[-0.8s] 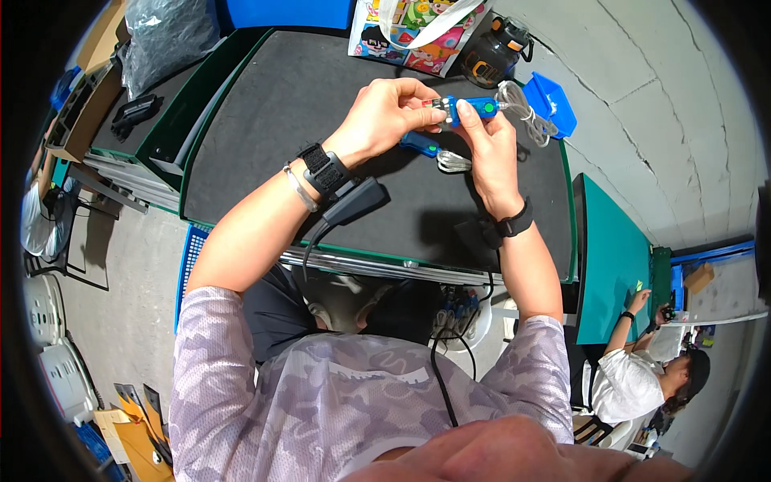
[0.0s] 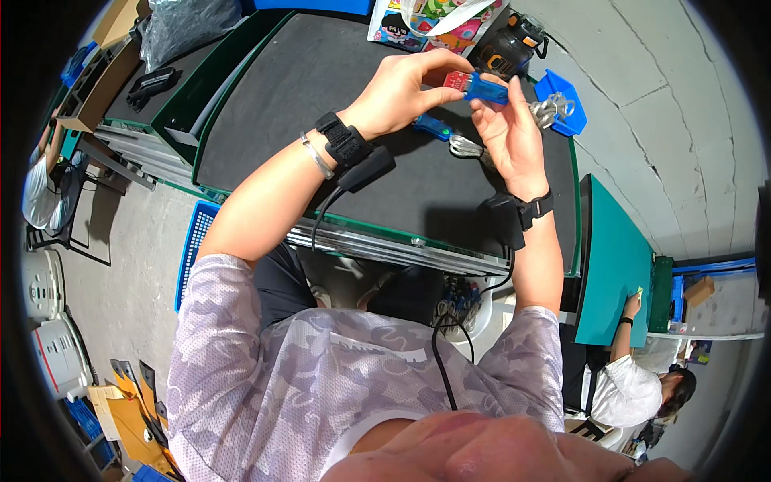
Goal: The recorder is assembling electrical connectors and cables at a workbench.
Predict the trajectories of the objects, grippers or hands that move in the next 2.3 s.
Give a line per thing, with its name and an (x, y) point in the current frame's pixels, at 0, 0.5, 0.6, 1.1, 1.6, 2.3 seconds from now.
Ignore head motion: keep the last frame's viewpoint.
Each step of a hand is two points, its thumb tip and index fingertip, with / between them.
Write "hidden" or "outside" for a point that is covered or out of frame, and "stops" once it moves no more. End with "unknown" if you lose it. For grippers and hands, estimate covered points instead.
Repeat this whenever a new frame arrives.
blue connector with red end and grey cable: (492, 92) (479, 91) (477, 88) (481, 96) (444, 79) (429, 97)
blue connector with coiled grey cable: (440, 130) (440, 130) (440, 130) (440, 130) (440, 130) (438, 146)
left hand: (461, 91)/(464, 67) (453, 102)/(463, 70) (450, 101)/(452, 75) (444, 72)/(448, 112) (415, 51)/(411, 74) (392, 23)/(414, 44)
right hand: (522, 81)/(484, 78) (500, 84)/(482, 75) (489, 86)/(488, 67) (552, 82)/(519, 68) (494, 82)/(459, 95) (452, 156)/(443, 139)

